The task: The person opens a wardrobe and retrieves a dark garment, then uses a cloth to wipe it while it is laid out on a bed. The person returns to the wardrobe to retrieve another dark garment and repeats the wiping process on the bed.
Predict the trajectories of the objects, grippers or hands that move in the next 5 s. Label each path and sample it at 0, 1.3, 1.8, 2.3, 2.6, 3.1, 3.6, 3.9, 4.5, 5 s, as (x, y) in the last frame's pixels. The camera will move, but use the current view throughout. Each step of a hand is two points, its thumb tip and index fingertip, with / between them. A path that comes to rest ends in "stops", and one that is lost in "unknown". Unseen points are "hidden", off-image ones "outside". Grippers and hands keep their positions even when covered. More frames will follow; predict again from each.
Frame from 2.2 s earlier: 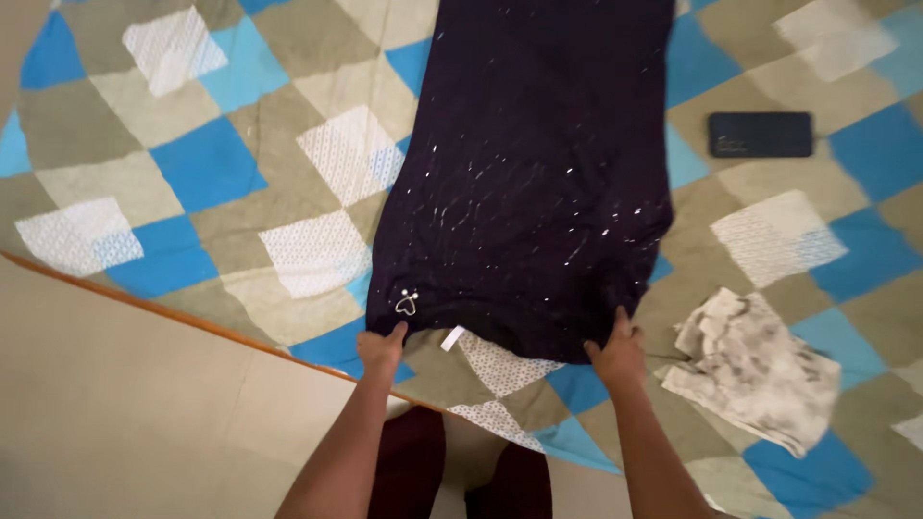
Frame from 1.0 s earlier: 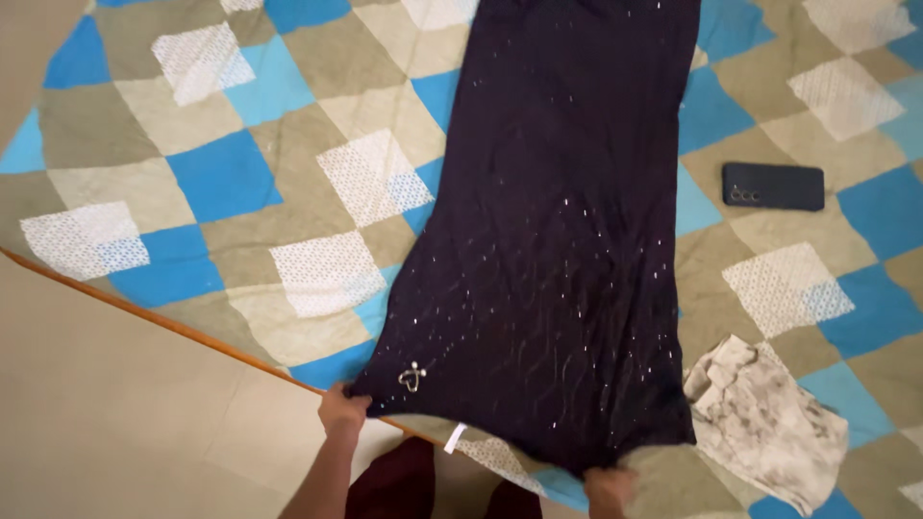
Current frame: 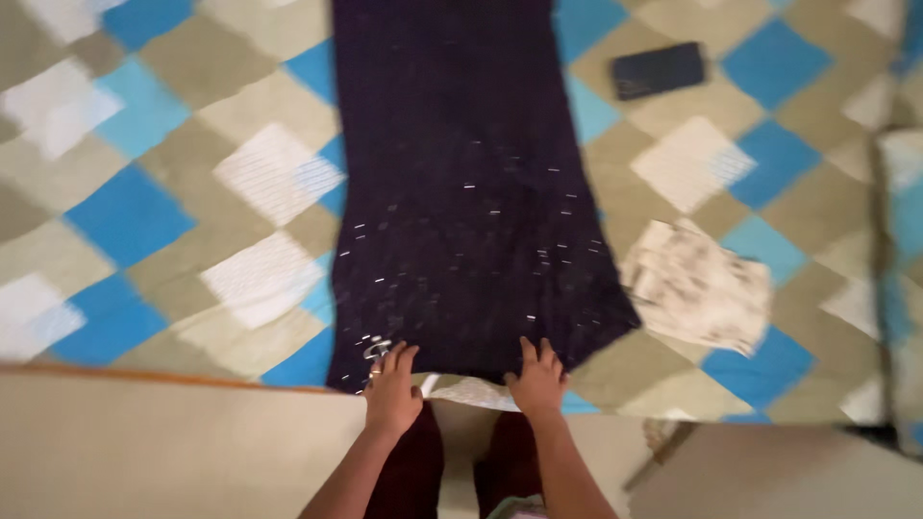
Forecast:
stained off-white cloth: (697, 285) (574, 298) (675, 396) outside hidden outside outside outside (709, 425) (739, 430)
white wardrobe door: hidden (720, 418) (720, 418) (720, 418) outside outside (813, 404) (767, 347) (690, 254) (690, 254)
left hand: (414, 392)/(413, 348) (508, 357)/(504, 333) (727, 481)/(695, 412) unknown
right hand: (507, 378)/(525, 338) (592, 326)/(586, 317) (652, 401)/(679, 375) unknown

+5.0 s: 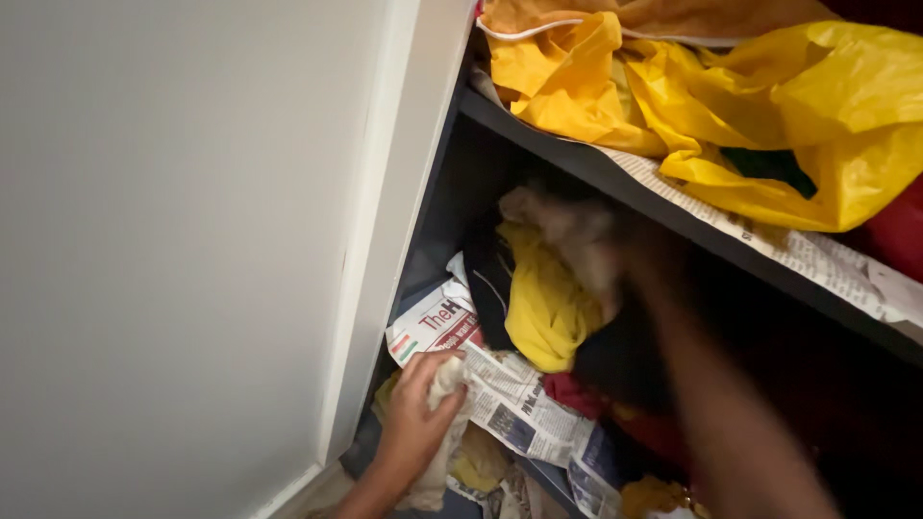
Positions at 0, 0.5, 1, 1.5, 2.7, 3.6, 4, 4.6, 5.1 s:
stained off-white cloth: (447, 386) (454, 386) (453, 384) (447, 385) (396, 330) (397, 340) (401, 344) (401, 339) (438, 357)
bunch of yellow and olive clothes: (560, 274) (555, 274) (522, 273) (589, 233) (532, 271) (607, 273) (574, 282) (561, 281) (559, 277)
left hand: (461, 387)/(460, 356) (467, 392)/(472, 358) (463, 392)/(469, 354) (460, 386)/(465, 351) (397, 353)/(412, 295) (391, 361)/(410, 307) (391, 359)/(409, 308) (388, 358)/(409, 304) (472, 314)/(440, 323)
right hand: (516, 289)/(516, 234) (533, 273)/(538, 229) (527, 353)/(517, 279) (651, 268)/(659, 213) (468, 322)/(457, 268) (624, 226)/(617, 207) (592, 244)/(596, 222) (577, 242)/(578, 204) (564, 274)/(547, 216)

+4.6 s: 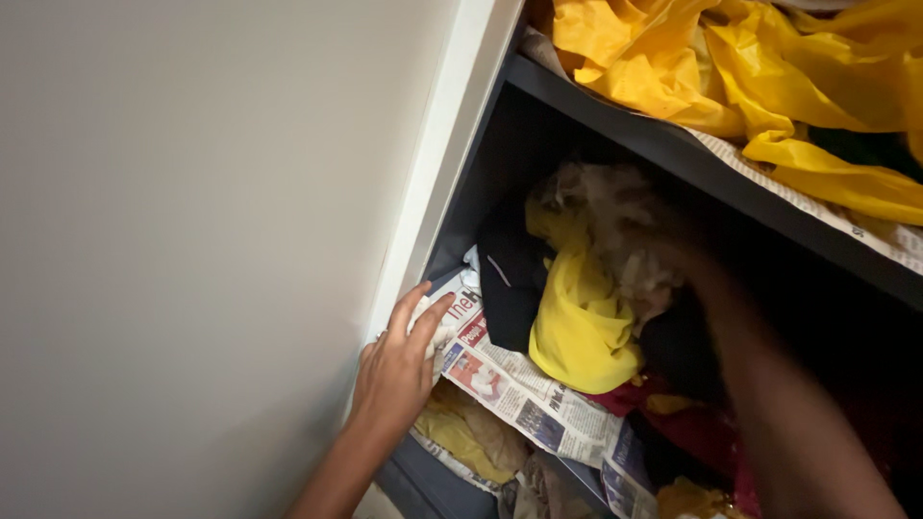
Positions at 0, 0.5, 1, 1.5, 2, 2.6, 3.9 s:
stained off-white cloth: (434, 334) (470, 355) (498, 335) (388, 411) (355, 415) (314, 507) hidden
black garment with silver trim: (508, 281) (508, 281) (564, 295) (516, 334) (455, 355) (474, 463) hidden
bunch of yellow and olive clothes: (594, 281) (600, 278) (624, 273) (588, 258) (614, 300) (614, 300) hidden
left hand: (419, 354)/(444, 298) (510, 312)/(471, 319) (521, 276)/(494, 275) (404, 321)/(393, 321) (375, 317)/(378, 307) (327, 300)/(352, 279) unknown
right hand: (613, 241)/(614, 202) (601, 275)/(587, 213) (628, 250)/(627, 216) (606, 234)/(610, 198) (492, 403)/(513, 271) (533, 269)/(462, 212) unknown

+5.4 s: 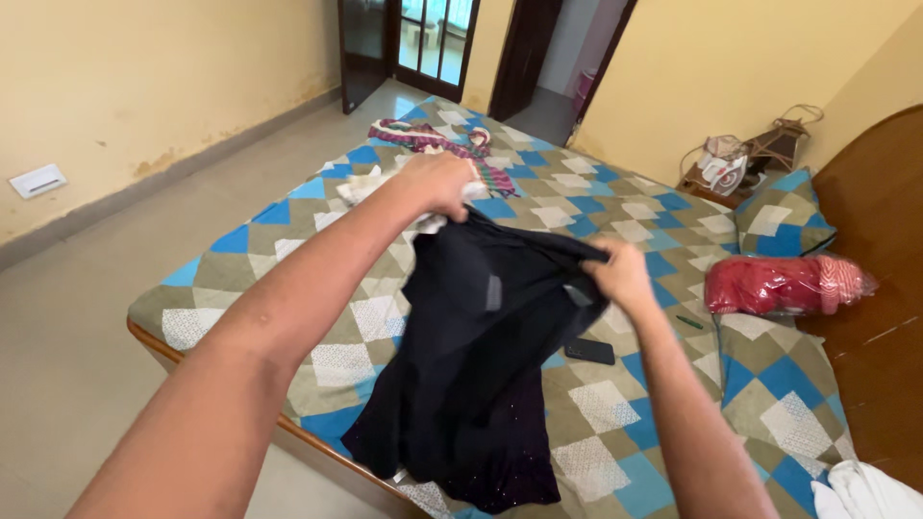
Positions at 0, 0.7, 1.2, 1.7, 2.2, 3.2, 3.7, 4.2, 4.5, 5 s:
stained off-white cloth: (440, 209) (405, 203) (391, 194) (481, 212) (492, 237) (540, 276) (557, 289) (543, 400) (435, 487) outside
black garment with silver trim: (476, 339) (511, 328) (478, 335) (468, 371) (476, 360) (516, 296) (591, 397) (685, 422) (647, 454) (599, 470)
left hand: (456, 220)/(458, 198) (445, 155)/(442, 156) (442, 141)/(433, 147) (560, 145)/(550, 161) (564, 208)/(555, 193) unknown
right hand: (585, 265)/(587, 252) (617, 239)/(624, 215) (624, 183)/(626, 191) (523, 198)/(533, 209) (574, 153)/(583, 173) (764, 210)/(758, 199) (856, 313)/(814, 309) (729, 267)/(726, 264) (516, 339)/(516, 324) (464, 490)/(478, 467)

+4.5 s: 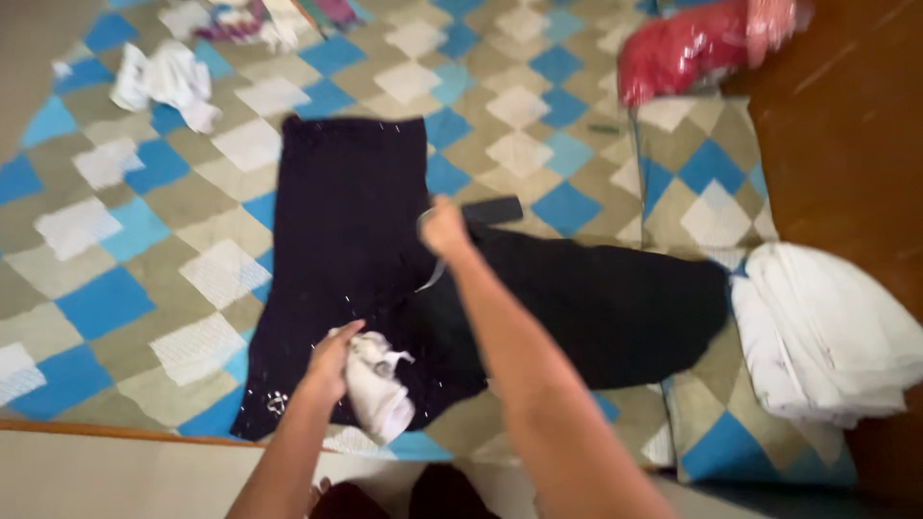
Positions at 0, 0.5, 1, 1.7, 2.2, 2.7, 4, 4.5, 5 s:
stained off-white cloth: (378, 386) (390, 428) outside outside outside outside (580, 473) (573, 455) (568, 458)
white wardrobe door: outside outside outside outside outside (717, 503) (575, 417) stops
black garment with silver trim: (577, 310) (515, 353) (515, 353) (515, 353) (515, 353) (515, 353) hidden hidden hidden
bunch of yellow and olive clothes: hidden hidden hidden hidden outside outside (692, 508) (731, 514) (697, 509)
left hand: (362, 321)/(365, 324) (367, 381)/(378, 371) outside outside outside outside (632, 503)/(643, 483) (623, 480)/(633, 468) (623, 488)/(630, 465)
right hand: (435, 214)/(433, 195) (395, 393)/(410, 363) outside outside outside outside (705, 510)/(737, 505) outside (670, 498)/(684, 484)

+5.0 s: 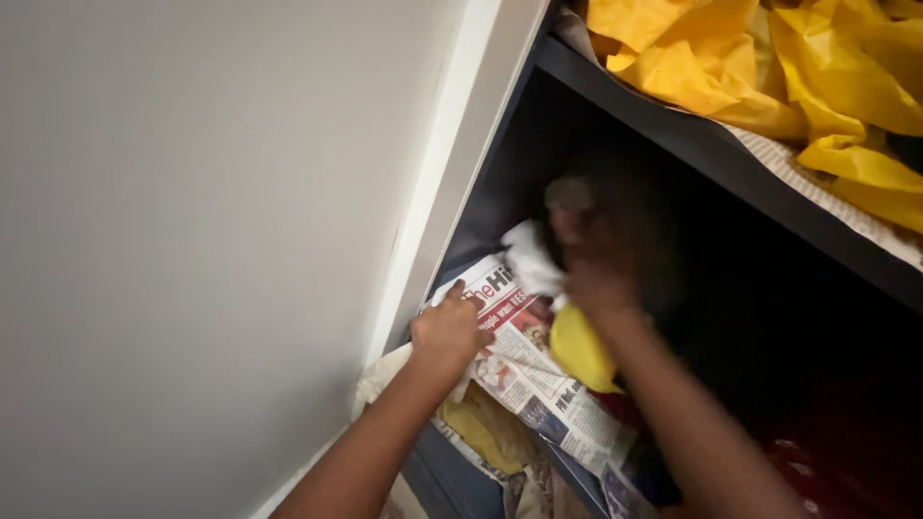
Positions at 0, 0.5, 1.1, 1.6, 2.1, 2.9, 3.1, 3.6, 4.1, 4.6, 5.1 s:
stained off-white cloth: (387, 375) (387, 375) (382, 372) (384, 375) (497, 456) outside outside outside outside outside outside
bunch of yellow and olive clothes: (591, 288) (648, 265) (657, 271) (584, 287) (593, 281) stops
left hand: (491, 341)/(479, 304) (489, 338)/(479, 299) (487, 343)/(479, 298) (482, 334)/(473, 293) (620, 482)/(632, 426) outside/(642, 485) outside outside outside outside outside
right hand: (555, 301)/(555, 267) (658, 251)/(662, 210) (682, 241)/(687, 199) (537, 271)/(534, 230) (755, 440)/(773, 375) outside/(817, 435) outside outside outside outside outside

